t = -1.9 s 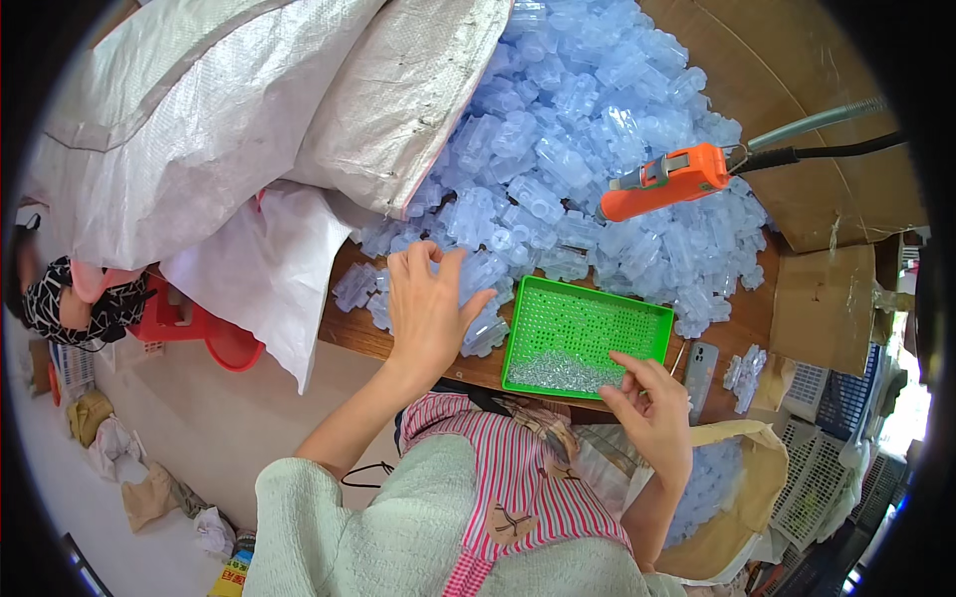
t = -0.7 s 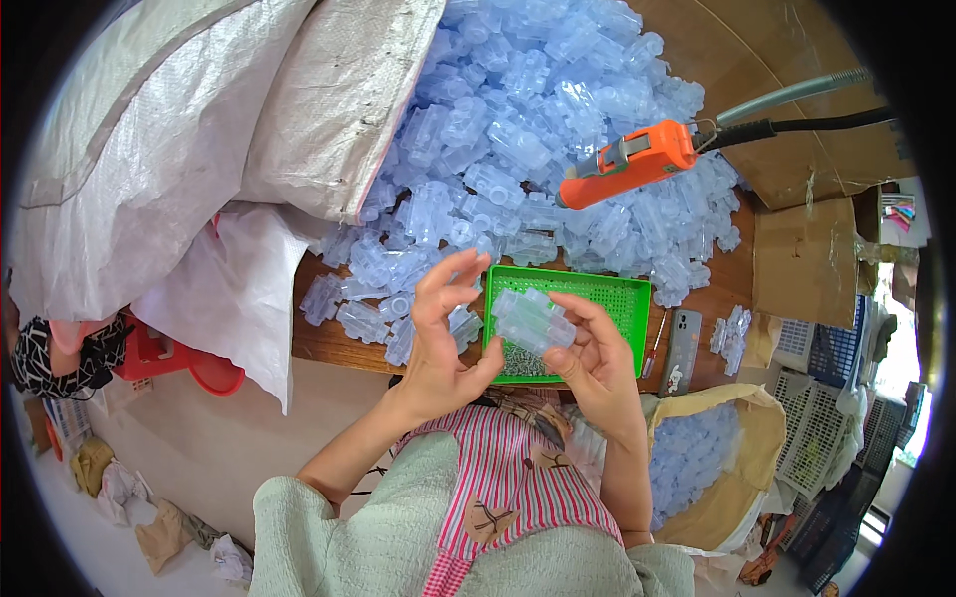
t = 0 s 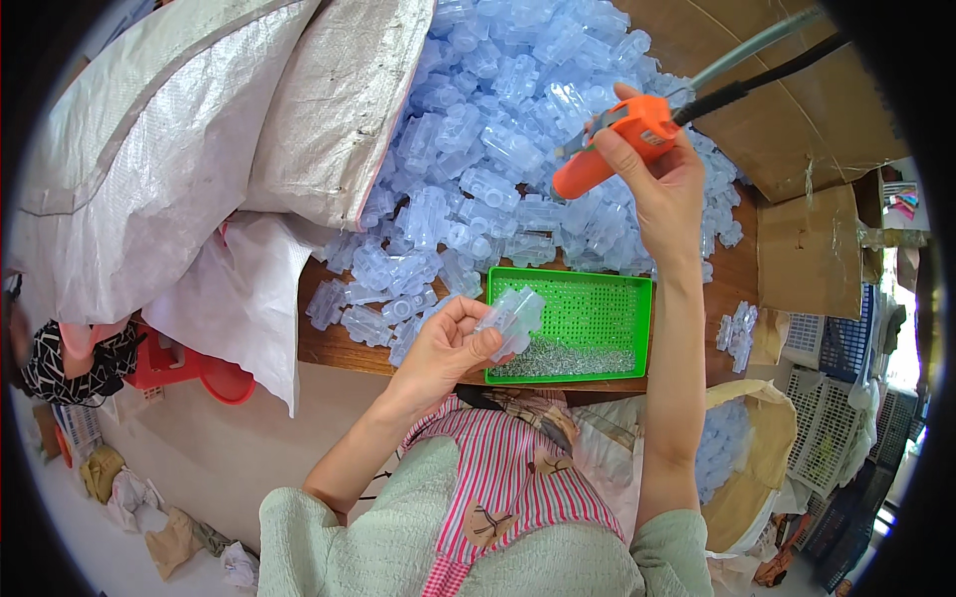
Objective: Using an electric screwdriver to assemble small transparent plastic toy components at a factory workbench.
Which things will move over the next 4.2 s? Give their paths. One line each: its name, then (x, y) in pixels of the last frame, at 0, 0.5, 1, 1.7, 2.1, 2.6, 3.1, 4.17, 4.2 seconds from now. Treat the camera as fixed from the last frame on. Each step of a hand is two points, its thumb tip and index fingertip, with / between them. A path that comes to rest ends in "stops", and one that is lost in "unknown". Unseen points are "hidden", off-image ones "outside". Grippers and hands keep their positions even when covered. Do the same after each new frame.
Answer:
orange electric screwdriver: (615, 145) (649, 261) (645, 257) (630, 264) (652, 279) (629, 257) (644, 268) (655, 294) (656, 294)
clear plastic toy part: (512, 321) (530, 319) (526, 300) stops
left hand: (492, 333)/(492, 320) (536, 326)/(526, 291) (533, 296)/(527, 283) stops
right hand: (596, 143)/(610, 96) (637, 250)/(635, 222) (600, 250)/(584, 234) (600, 260)/(580, 250) (670, 285)/(607, 241) (609, 259)/(569, 239) (625, 275)/(577, 240) (669, 303)/(603, 266) (666, 301)/(601, 264)

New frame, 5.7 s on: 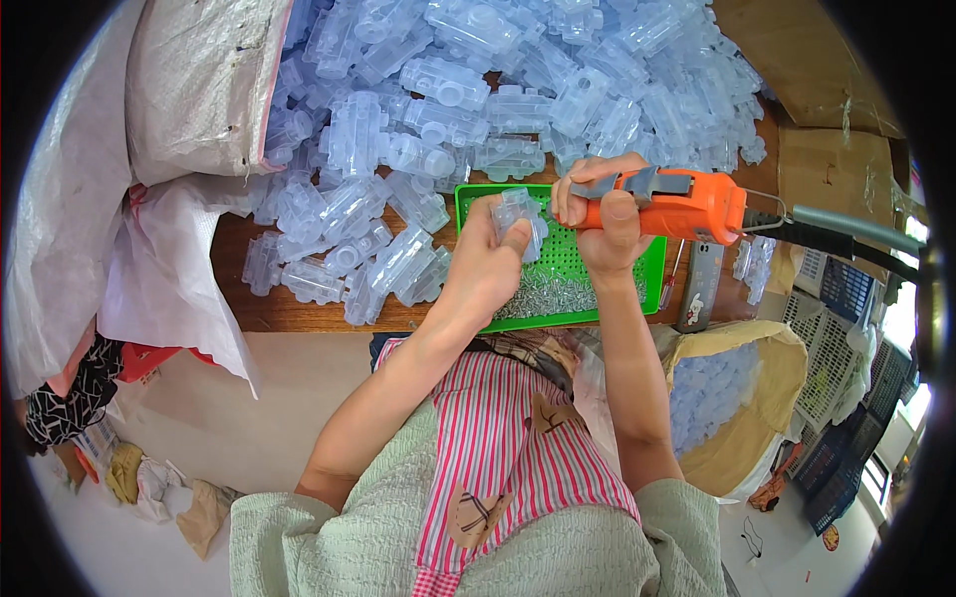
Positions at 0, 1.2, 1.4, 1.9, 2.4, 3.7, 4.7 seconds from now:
orange electric screwdriver: (660, 204) (652, 295) (700, 253) (589, 105) (589, 105) (673, 206) (736, 269)
clear plastic toy part: (518, 222) (521, 216) (524, 220) (586, 287) hidden hidden hidden
left hand: (525, 222)/(512, 205) (525, 216)/(517, 204) (525, 220)/(514, 205) (572, 318)/(586, 238) (429, 165)/(426, 112) (543, 241)/(524, 207) (551, 239)/(529, 207)
right hand: (615, 199)/(580, 174) (577, 317)/(554, 236) (629, 264)/(605, 181) (580, 284)/(602, 238) (744, 366)/(760, 362) (640, 200)/(600, 165) (765, 300)/(662, 185)

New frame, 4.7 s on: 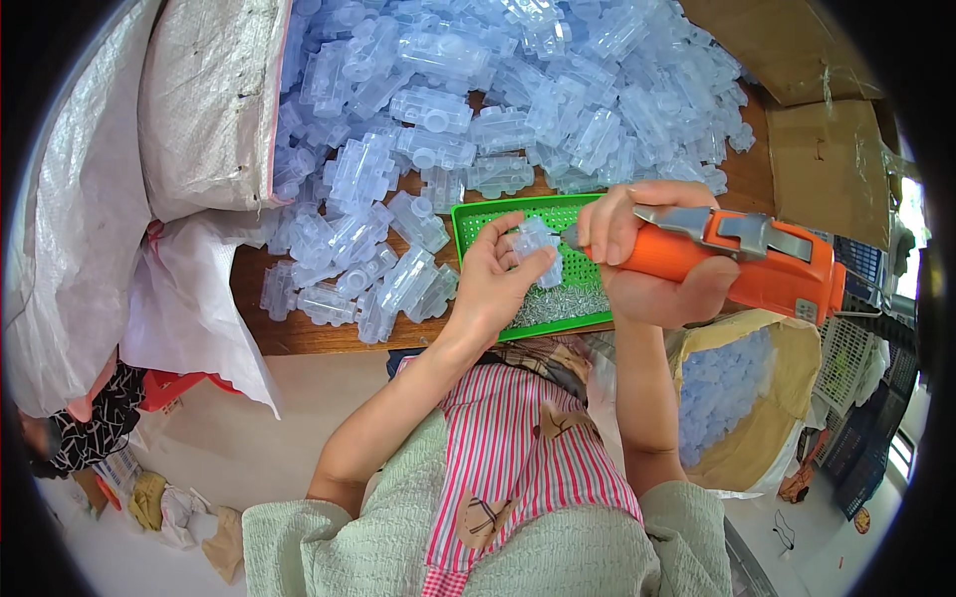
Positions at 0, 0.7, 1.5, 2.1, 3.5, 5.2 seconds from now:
orange electric screwdriver: (714, 254) (730, 259) (657, 226) (676, 219) (656, 239) (652, 235)
right hand: (748, 281)/(635, 183) (775, 304)/(682, 190) (580, 235)/(554, 190) (638, 219)/(606, 183) (596, 261)/(558, 200) (587, 252)/(551, 202)

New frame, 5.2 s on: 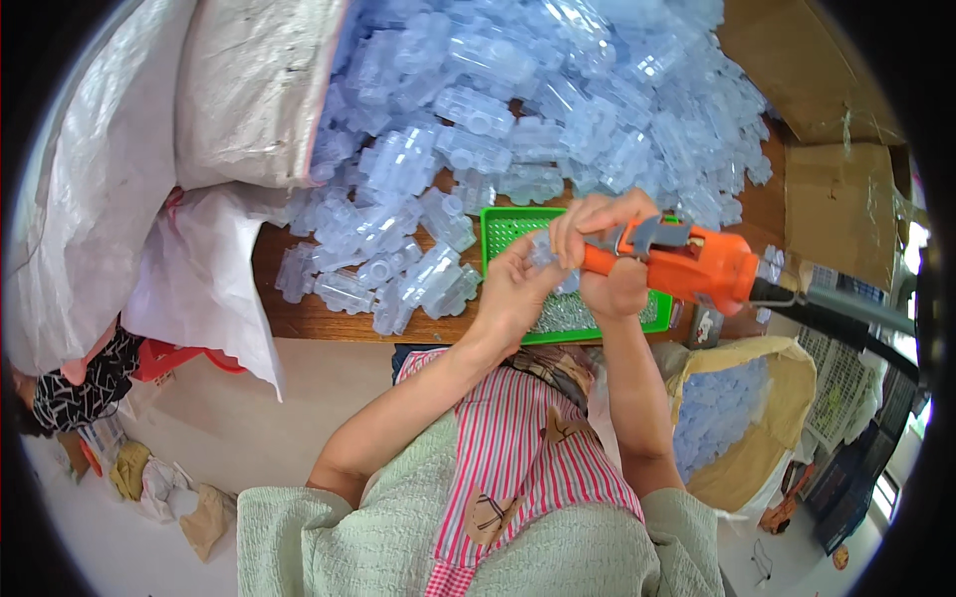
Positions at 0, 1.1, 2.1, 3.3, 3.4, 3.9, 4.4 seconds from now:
orange electric screwdriver: (675, 260) (654, 67) (725, 185) (723, 291) (714, 274) (682, 266) (689, 266)
clear plastic toy part: (400, 161) (400, 161) (541, 261) stops
left hand: (565, 263)/(555, 230) (438, 174)/(395, 135) (551, 266)/(551, 238) (556, 270)/(551, 237) (557, 269)/(553, 236) (558, 272)/(559, 241) (549, 247)/(551, 233)
right hand: (619, 270)/(585, 219) (739, 409)/(754, 400) (697, 170)/(667, 142) (733, 319)/(643, 209) (707, 296)/(621, 201) (625, 265)/(582, 201) (668, 273)/(623, 224)

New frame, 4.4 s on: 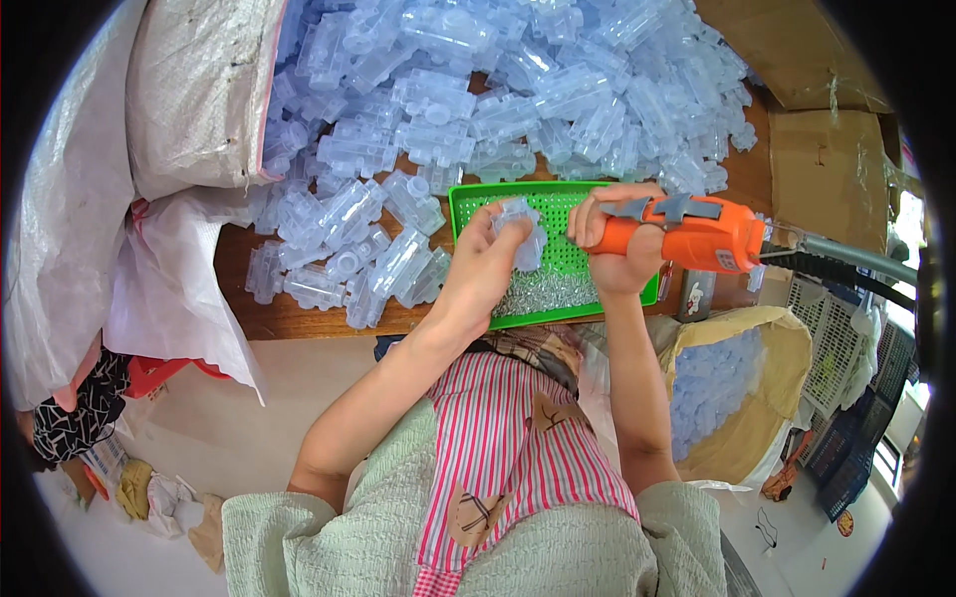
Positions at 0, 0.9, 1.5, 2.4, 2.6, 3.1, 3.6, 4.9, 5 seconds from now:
orange electric screwdriver: (675, 233) (705, 265) (674, 253) (676, 254) (679, 248) (675, 248) (710, 260) outside outside
clear plastic toy part: (518, 233) (521, 237) (522, 239) (521, 237) (526, 241) (528, 242) (527, 245) (585, 263) (629, 281)
left hand: (523, 221)/(526, 206) (524, 221)/(527, 214) (532, 224)/(533, 217) (537, 244)/(530, 218) (543, 244)/(527, 221) (539, 237)/(530, 217) (539, 239)/(539, 225) (561, 210)/(556, 196) (583, 225)/(573, 205)
right hand: (652, 241)/(601, 191) (708, 292)/(619, 199) (611, 249)/(574, 197) (648, 264)/(596, 207) (653, 258)/(604, 204) (646, 258)/(599, 207) (686, 273)/(614, 197) (615, 275)/(621, 244) (638, 283)/(646, 255)

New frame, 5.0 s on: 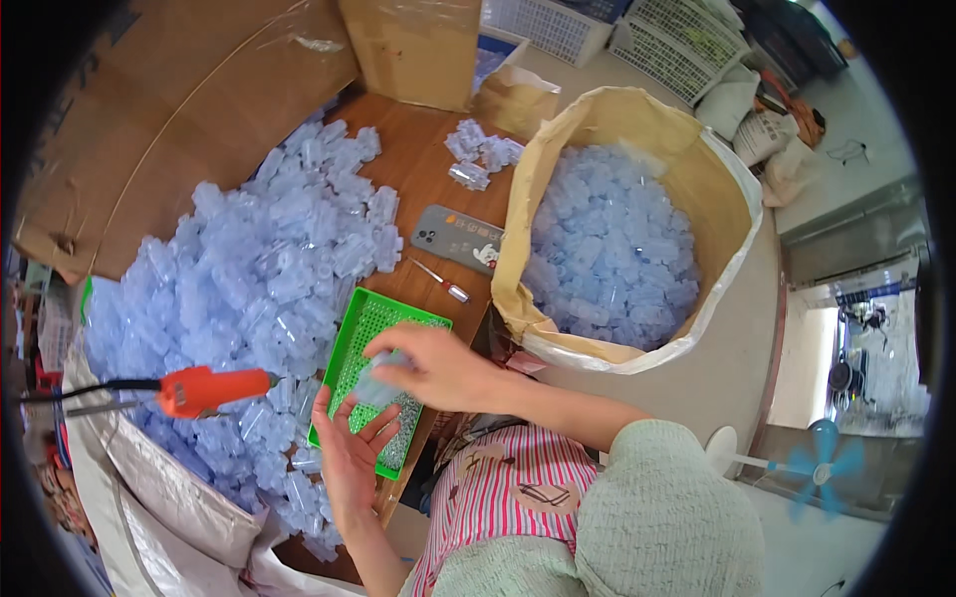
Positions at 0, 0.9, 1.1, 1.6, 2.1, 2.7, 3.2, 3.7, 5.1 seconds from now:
clear plastic toy part: hidden hidden hidden (332, 420) (342, 414) (354, 416) (349, 420) (350, 416) (350, 378)
clear plastic toy part: hidden hidden hidden hidden hidden hidden hidden (323, 492) (335, 423)
left hand: (316, 414)/(333, 384) (324, 489)/(309, 492) (351, 486)/(321, 482) (359, 430)/(309, 409) (315, 496)/(279, 488) (305, 502)/(282, 512) (337, 489)/(307, 492) (333, 488)/(302, 480) (349, 443)/(332, 432)
right hand: (383, 373)/(372, 352) (346, 418)/(323, 397) (291, 410)/(260, 366) (215, 389)/(183, 322) (363, 419)/(333, 386) (362, 409)/(375, 415) (349, 419)/(345, 388) (352, 412)/(364, 410) (352, 371)/(331, 350)

